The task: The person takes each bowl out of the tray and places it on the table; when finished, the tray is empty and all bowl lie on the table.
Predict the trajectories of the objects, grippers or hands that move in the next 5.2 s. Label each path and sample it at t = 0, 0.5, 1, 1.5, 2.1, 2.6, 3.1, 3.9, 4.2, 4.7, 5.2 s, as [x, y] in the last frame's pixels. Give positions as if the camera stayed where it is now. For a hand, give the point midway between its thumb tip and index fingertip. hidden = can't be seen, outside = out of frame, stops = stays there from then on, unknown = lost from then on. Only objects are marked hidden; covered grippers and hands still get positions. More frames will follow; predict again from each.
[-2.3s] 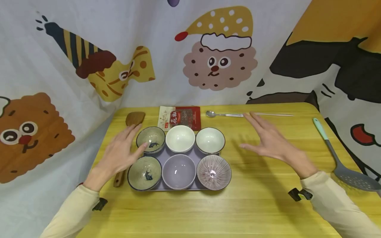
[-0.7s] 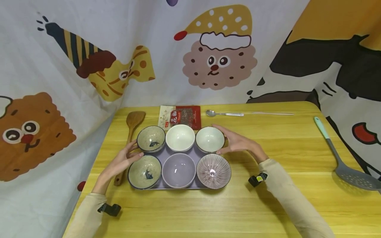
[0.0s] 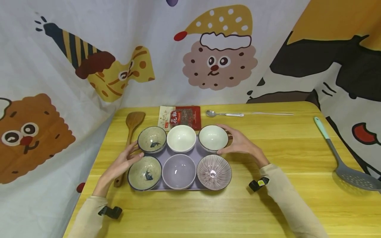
white bowl with dark rim: [213, 138] [234, 131] [263, 129] [288, 127] [305, 126] [305, 123] stops
left hand: [141, 147] [144, 146] stops
right hand: [218, 139] [239, 132] [268, 132] [294, 130] [311, 127] [311, 125] [317, 119] [276, 122] [256, 133] [229, 163] [219, 175]

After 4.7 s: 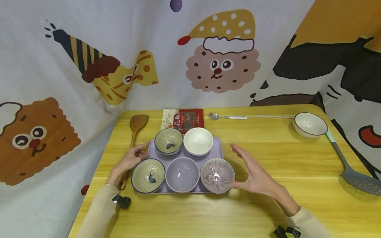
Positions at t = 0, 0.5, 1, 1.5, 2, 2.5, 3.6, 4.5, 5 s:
pink striped bowl: [217, 175] [218, 175] [219, 175] [231, 165] [262, 153] [288, 151] [323, 154] [326, 154] [326, 154]
right hand: [232, 166] [222, 177] [222, 177] [235, 168] [267, 157] [292, 154] [330, 156] [324, 133] [283, 117]

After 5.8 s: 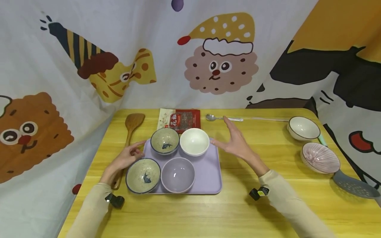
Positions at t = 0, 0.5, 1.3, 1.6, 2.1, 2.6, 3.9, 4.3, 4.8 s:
plain white bowl: [195, 142] [194, 142] [200, 139] [212, 132] [239, 123] [258, 125] [273, 128] stops
right hand: [219, 128] [199, 142] [204, 140] [215, 134] [243, 126] [263, 127] [279, 128] [280, 125] [266, 117]

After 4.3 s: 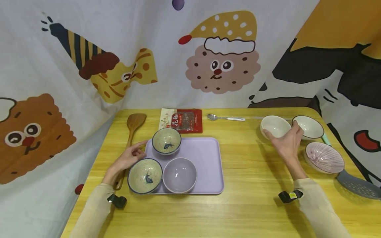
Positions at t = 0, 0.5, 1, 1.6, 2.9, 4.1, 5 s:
purple bowl: [180, 175] [180, 175] [180, 175] [180, 175] [180, 175] [219, 157] [269, 154]
right hand: [283, 125] [268, 117] [238, 119] [205, 139] [184, 175] [223, 159] [274, 156]

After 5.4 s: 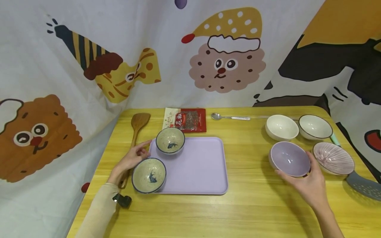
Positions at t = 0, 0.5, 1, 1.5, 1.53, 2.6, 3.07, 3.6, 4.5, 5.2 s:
beige bowl with blue fish: [170, 141] [170, 141] [170, 141] [170, 141] [170, 141] [170, 141] [170, 141] [171, 140] [191, 123] [223, 119]
right hand: [296, 162] [303, 164] [304, 164] [300, 149] [298, 147] [207, 124] [179, 134] [173, 140] [194, 123] [224, 120]

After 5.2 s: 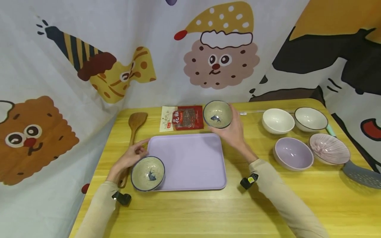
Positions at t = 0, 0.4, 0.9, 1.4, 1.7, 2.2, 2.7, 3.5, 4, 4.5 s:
beige bowl with blue fish: [218, 114] [233, 116] [241, 120] stops
right hand: [220, 116] [236, 117] [244, 121] [247, 122] [246, 120] [236, 109] [208, 117] [157, 159] [148, 174] [148, 174]

